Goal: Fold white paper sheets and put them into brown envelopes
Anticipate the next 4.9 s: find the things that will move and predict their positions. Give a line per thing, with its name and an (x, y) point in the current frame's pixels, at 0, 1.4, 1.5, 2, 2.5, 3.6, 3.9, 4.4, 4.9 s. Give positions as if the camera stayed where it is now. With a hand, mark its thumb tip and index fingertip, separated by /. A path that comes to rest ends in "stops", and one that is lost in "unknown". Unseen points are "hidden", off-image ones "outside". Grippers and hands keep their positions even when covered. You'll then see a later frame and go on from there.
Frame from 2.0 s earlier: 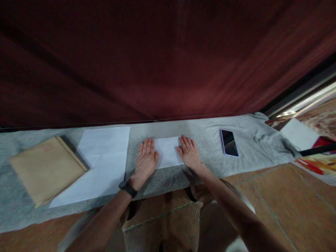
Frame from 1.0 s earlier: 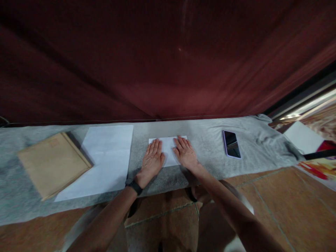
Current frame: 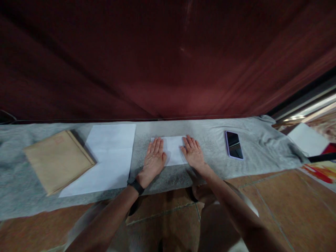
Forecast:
left hand: (163, 153)/(163, 141) (168, 153)/(166, 142) (168, 153)/(165, 142) (164, 152)/(159, 141) (163, 152)/(160, 141) (174, 156)/(172, 144) stops
right hand: (182, 148)/(183, 138) (176, 149)/(176, 140) (178, 149)/(177, 140) (185, 145)/(185, 137) (185, 140)/(183, 136) (188, 138)/(185, 137) (187, 137)/(186, 133) (188, 138)/(186, 132) (189, 140)/(186, 133)

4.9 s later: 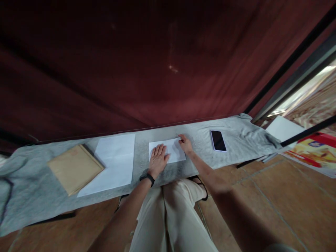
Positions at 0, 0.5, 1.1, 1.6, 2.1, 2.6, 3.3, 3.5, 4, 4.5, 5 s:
left hand: (168, 155)/(166, 147) (168, 155)/(166, 147) (164, 155)/(164, 147) (160, 157)/(156, 149) (167, 153)/(165, 144) (161, 155)/(157, 147) (155, 161)/(152, 153) (153, 159)/(149, 152) (158, 160)/(152, 154) (157, 162)/(154, 154) (153, 156)/(155, 149)
right hand: (181, 142)/(178, 136) (181, 142)/(178, 136) (166, 155)/(164, 149) (174, 154)/(175, 146) (173, 151)/(173, 145) (169, 150)/(168, 144) (176, 143)/(172, 143) (179, 143)/(177, 144) (181, 155)/(182, 156) (179, 160)/(180, 160) (177, 165)/(178, 166)

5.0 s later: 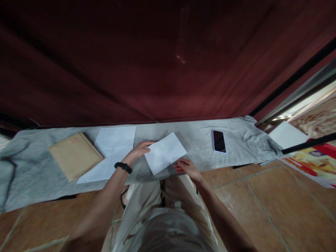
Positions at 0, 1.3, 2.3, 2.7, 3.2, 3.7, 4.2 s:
folded white paper sheet: (165, 153) (165, 153) (165, 154) (159, 159) (164, 161) (164, 156) (165, 153)
left hand: (152, 151)/(155, 144) (162, 167)/(158, 155) (157, 165)/(152, 164) (163, 175)/(160, 173) (143, 181)/(144, 173) (152, 165)/(152, 165) (152, 157)/(153, 160)
right hand: (175, 162)/(176, 163) (176, 163)/(176, 154) (168, 169)/(162, 161) (172, 169)/(164, 162) (180, 175)/(169, 170) (178, 164)/(177, 167) (177, 155)/(178, 157)

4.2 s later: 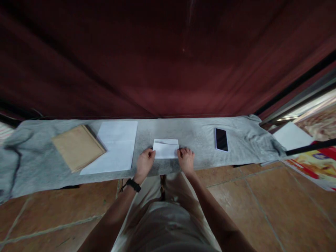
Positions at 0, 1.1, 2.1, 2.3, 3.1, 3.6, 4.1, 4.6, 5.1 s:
left hand: (154, 152)/(154, 155) (155, 147)/(153, 149) (164, 153)/(164, 145) (163, 153)/(162, 144) (163, 154)/(165, 145) (167, 152)/(167, 143) (163, 153)/(160, 144) (158, 155)/(155, 145) (158, 154)/(155, 146)
right hand: (179, 151)/(179, 154) (178, 146)/(180, 146) (167, 153)/(167, 145) (168, 153)/(170, 145) (166, 153)/(166, 145) (171, 153)/(170, 145) (173, 152)/(174, 144) (178, 151)/(180, 146) (177, 148)/(178, 149)

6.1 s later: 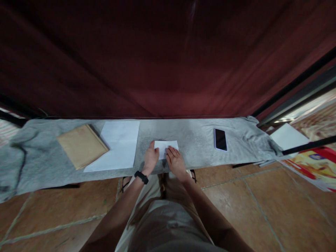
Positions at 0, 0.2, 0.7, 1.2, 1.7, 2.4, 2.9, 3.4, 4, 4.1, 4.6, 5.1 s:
left hand: (157, 149)/(156, 142) (158, 150)/(157, 141) (163, 160)/(158, 150) (161, 161)/(156, 151) (166, 159)/(163, 149) (158, 160)/(155, 150) (170, 163)/(169, 151) (169, 163)/(168, 153) (169, 162)/(166, 151) (167, 161)/(164, 150) (159, 155)/(157, 146) (159, 156)/(158, 146)
right hand: (168, 156)/(166, 150) (167, 157)/(166, 150) (175, 156)/(175, 148) (171, 154)/(170, 146) (168, 156)/(166, 148) (172, 155)/(173, 147) (173, 155)/(173, 146) (167, 154)/(165, 147) (171, 154)/(172, 146) (172, 154)/(172, 146) (172, 154)/(173, 146) (166, 154)/(165, 146)

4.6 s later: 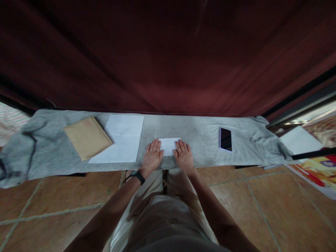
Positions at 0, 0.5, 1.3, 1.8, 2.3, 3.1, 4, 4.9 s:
brown envelope: (88, 138) (88, 138) (88, 138) (88, 138) (86, 138) (128, 136) (155, 147) (157, 157)
left hand: (162, 151)/(160, 142) (162, 152)/(162, 142) (158, 152)/(157, 143) (139, 145)/(134, 137) (92, 150)/(78, 153) (145, 149)/(139, 151) (167, 171)/(164, 171) (157, 167)/(161, 148)
right hand: (175, 151)/(176, 142) (169, 150)/(168, 143) (174, 150)/(175, 142) (176, 150)/(178, 142) (177, 150)/(178, 142) (171, 149)/(172, 141) (171, 153)/(168, 153) (174, 162)/(169, 160)

